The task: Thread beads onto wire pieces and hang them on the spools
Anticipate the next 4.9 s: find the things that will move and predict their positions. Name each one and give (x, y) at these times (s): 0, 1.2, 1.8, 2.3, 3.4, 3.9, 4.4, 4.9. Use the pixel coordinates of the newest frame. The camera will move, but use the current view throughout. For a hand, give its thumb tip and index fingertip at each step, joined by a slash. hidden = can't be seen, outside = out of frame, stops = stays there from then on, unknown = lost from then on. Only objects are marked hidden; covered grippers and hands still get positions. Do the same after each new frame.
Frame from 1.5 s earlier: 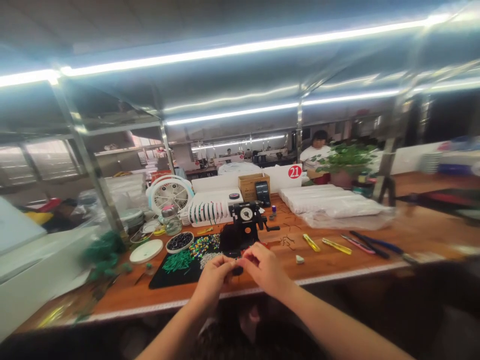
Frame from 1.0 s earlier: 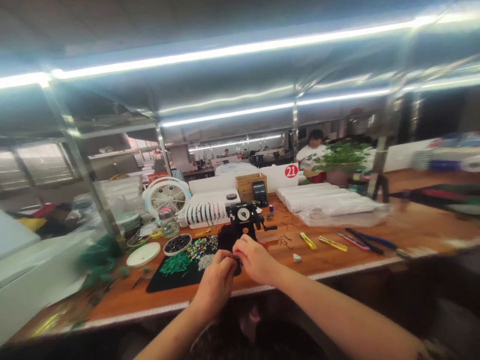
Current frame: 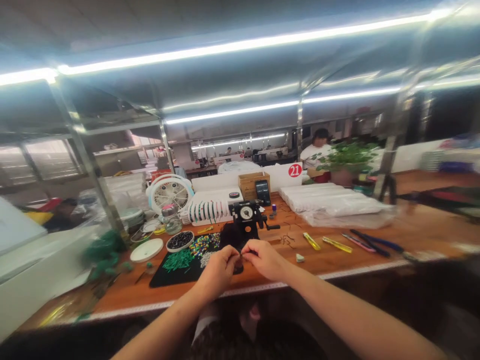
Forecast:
left hand: (240, 255)/(241, 262) (243, 252)/(241, 253) (244, 251)/(243, 256) (248, 268)/(253, 266) (246, 259)/(245, 263) (241, 256)/(242, 260) stops
right hand: (246, 257)/(244, 261) (247, 257)/(244, 263) (250, 260)/(252, 269) (249, 256)/(250, 263) (249, 257)/(249, 264) (250, 260)/(246, 267) stops

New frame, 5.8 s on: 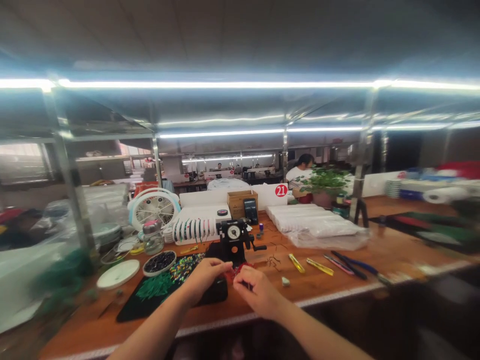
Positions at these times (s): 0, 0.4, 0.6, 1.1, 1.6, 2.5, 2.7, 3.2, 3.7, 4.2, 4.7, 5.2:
thin dark beaded wire piece: (234, 272) (240, 268) (238, 269) (236, 275) (233, 281) (234, 285) (230, 287) (231, 285) (229, 289) (229, 286) stops
left hand: (233, 262)/(232, 272) (240, 264)/(243, 271) (238, 266)/(240, 276) (232, 276)/(233, 279) (232, 279)/(229, 280) (231, 291)/(239, 289) (229, 286)/(234, 290) (229, 284)/(226, 291) (227, 285)/(227, 293) (227, 289)/(231, 299) (229, 289)/(230, 299) (224, 291)/(229, 299)
right hand: (238, 282)/(238, 292) (240, 280)/(239, 292) (239, 281)/(237, 292) (239, 283)/(239, 294) (237, 287)/(237, 298) (235, 287)/(235, 298) (235, 286)/(234, 281) (234, 283)/(234, 285) (238, 293)/(234, 299) (235, 281)/(228, 288) (229, 285)/(223, 290) (233, 278)/(232, 283)

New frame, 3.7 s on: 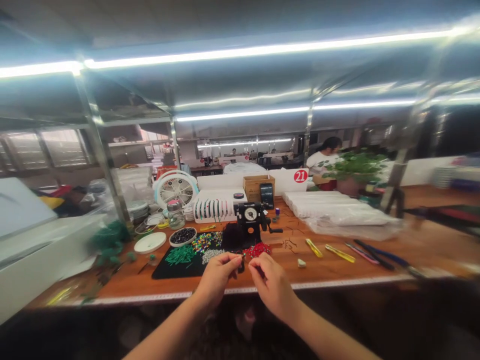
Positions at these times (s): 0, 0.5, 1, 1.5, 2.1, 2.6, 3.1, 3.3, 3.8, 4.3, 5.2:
thin dark beaded wire piece: (245, 262) (245, 259) (243, 258) (244, 257) (243, 257) (250, 262) (251, 253) (255, 256) (243, 311) (244, 330) (236, 309)
left hand: (243, 258)/(243, 265) (243, 262)/(247, 271) (244, 262)/(246, 271) (240, 264)/(244, 271) (244, 261)/(243, 265) (250, 259)/(244, 265) (247, 251)/(249, 262) (258, 258)/(254, 266) (248, 316)/(242, 334) unknown
right hand: (254, 266)/(250, 271) (251, 256)/(244, 261) (245, 258)/(239, 263) (248, 253)/(247, 257) (246, 257)/(247, 265) (260, 244)/(261, 255) (263, 244)/(264, 254) (261, 245)/(261, 254) (246, 298)/(244, 307) (244, 311)/(248, 323) (232, 324)/(242, 331)

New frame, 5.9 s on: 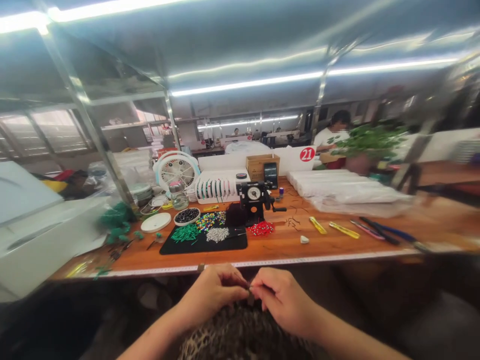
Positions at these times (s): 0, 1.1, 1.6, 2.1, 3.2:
thin dark beaded wire piece: (250, 290) hidden (263, 273) (253, 290) (236, 269)
blue-handled pliers: (389, 231) (374, 214) (384, 206) (279, 286) (260, 288)
right hand: (255, 289)/(259, 303) (373, 214)/(380, 214) (376, 210)/(380, 215) (286, 296)/(296, 316) (262, 291)/(250, 300)

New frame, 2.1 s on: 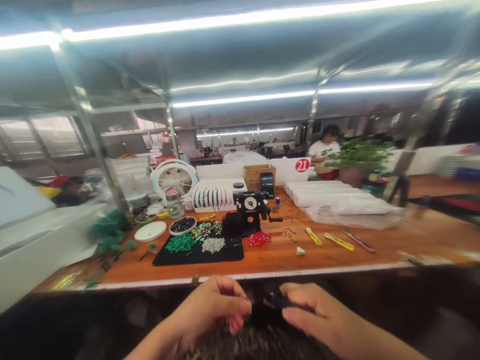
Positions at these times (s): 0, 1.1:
thin dark beaded wire piece: (250, 304) (233, 281)
blue-handled pliers: (276, 299) (256, 301)
left hand: (252, 305)/(244, 306) (238, 281)/(236, 292)
right hand: (283, 310)/(293, 333) (259, 305)/(246, 315)

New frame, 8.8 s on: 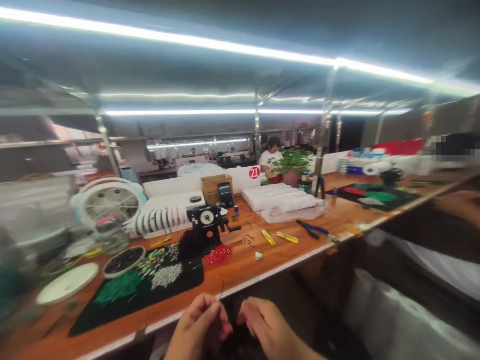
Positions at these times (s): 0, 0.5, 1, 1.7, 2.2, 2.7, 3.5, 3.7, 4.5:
thin dark beaded wire piece: hidden (234, 298) (247, 241) (248, 243) (245, 230) stops
red-handled snips: hidden hidden (273, 237) (287, 233) (296, 230) stops
slim yellow tool: (287, 237) (287, 237) (283, 234) (279, 231) (254, 229) stops
right hand: (242, 301)/(240, 329) (244, 301)/(244, 323) (272, 230)/(274, 242) (275, 233)/(277, 233) (254, 222)/(251, 237) unknown

